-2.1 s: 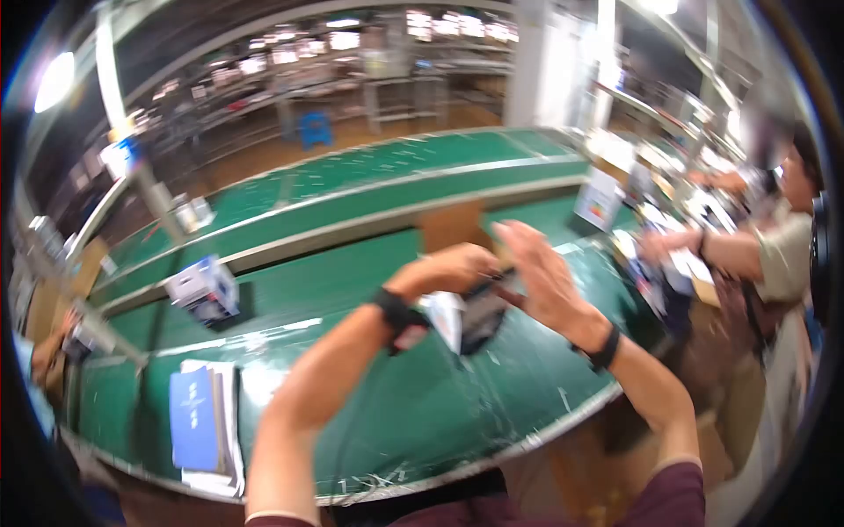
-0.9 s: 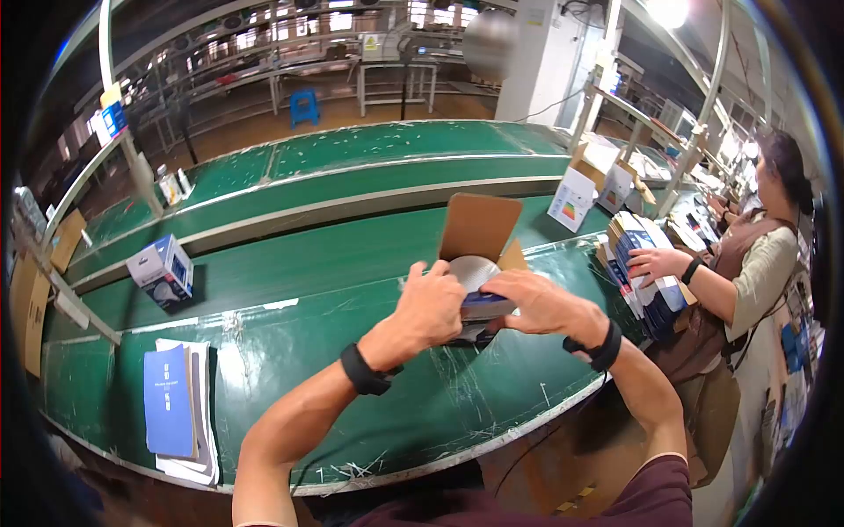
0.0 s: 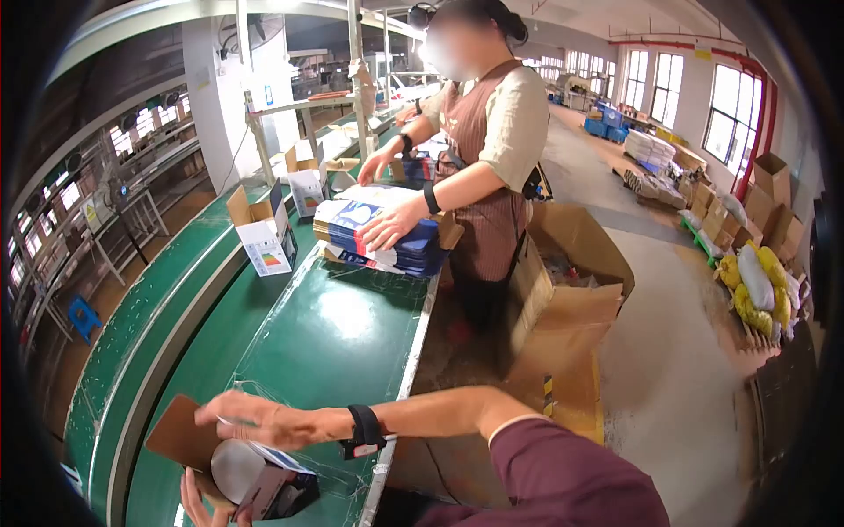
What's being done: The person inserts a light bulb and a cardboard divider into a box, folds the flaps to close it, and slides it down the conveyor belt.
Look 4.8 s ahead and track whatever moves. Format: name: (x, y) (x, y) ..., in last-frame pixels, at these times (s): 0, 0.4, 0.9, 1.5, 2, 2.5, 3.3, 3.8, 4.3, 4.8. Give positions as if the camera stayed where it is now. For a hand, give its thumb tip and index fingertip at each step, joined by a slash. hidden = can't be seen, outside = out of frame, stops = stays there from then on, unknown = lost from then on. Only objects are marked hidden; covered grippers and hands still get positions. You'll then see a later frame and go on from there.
blue and white light bulb box: (257, 481) (261, 494) (230, 500) (241, 489) (247, 488) (231, 491) (134, 508) (131, 512) hidden hidden
blue and white light bulb box: (265, 238) (265, 238) (265, 238) (265, 238) (265, 238) (265, 238) (265, 238) (193, 341) (209, 461) (215, 464)
left hand: (233, 506)/(232, 502) (265, 511)/(239, 481) (272, 521)/(253, 497) (273, 522)/(224, 500) outside/(239, 499) (228, 494)/(197, 475) (128, 496)/(100, 474) (116, 494)/(97, 490) (157, 434)/(177, 430) (196, 446)/(208, 446)
right hand: (233, 451)/(212, 427) (243, 482)/(220, 435) (258, 508)/(221, 492) (264, 491)/(243, 489) (307, 521)/(258, 496) (238, 478)/(228, 434) (227, 268)/(206, 239) (169, 326)/(164, 310) (200, 444)/(181, 437) (208, 445)/(188, 441)

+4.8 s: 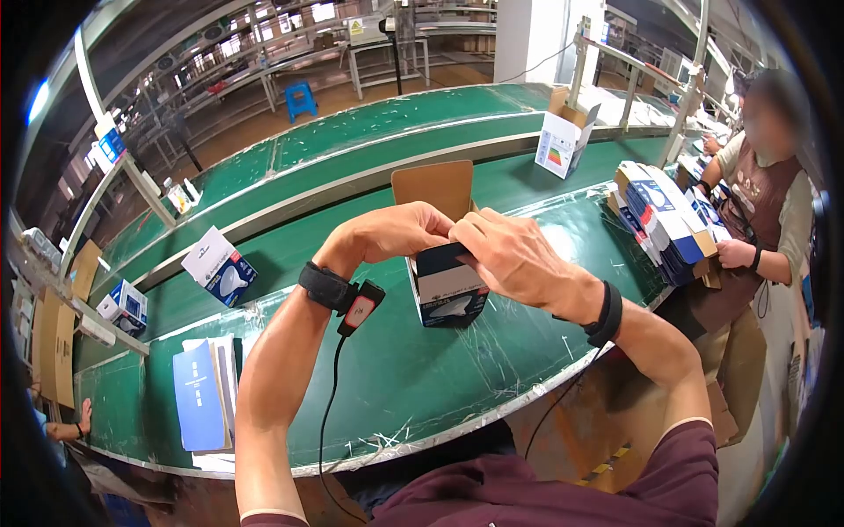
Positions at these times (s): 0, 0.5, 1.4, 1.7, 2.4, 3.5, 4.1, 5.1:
blue and white light bulb box: (447, 277) (444, 278) (446, 281) (454, 281) (470, 280) (474, 284) (475, 275) (275, 239)
left hand: (462, 249)/(462, 257) (466, 261)/(461, 262) (446, 302)/(438, 286) (446, 308)/(441, 305) (460, 333)/(464, 315) (454, 330)/(444, 293) (443, 282)/(407, 247) (280, 233)/(263, 201)
right hand: (477, 257)/(467, 239) (469, 266)/(454, 231) (469, 296)/(465, 267) (497, 291)/(483, 290) (509, 252)/(501, 229) (499, 284)/(470, 304) (491, 276)/(495, 235) (515, 147)/(521, 108)

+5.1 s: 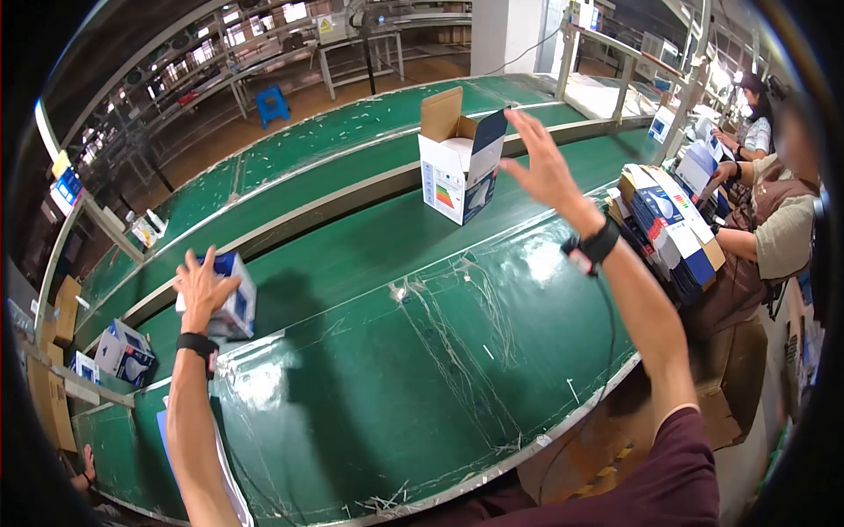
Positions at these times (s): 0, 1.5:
blue and white light bulb box: (224, 298) (147, 369)
blue and white light bulb box: (460, 173) (419, 350)
left hand: (234, 283)/(212, 246) (443, 336)/(431, 338)
right hand: (504, 163)/(510, 112) (458, 336)/(446, 316)

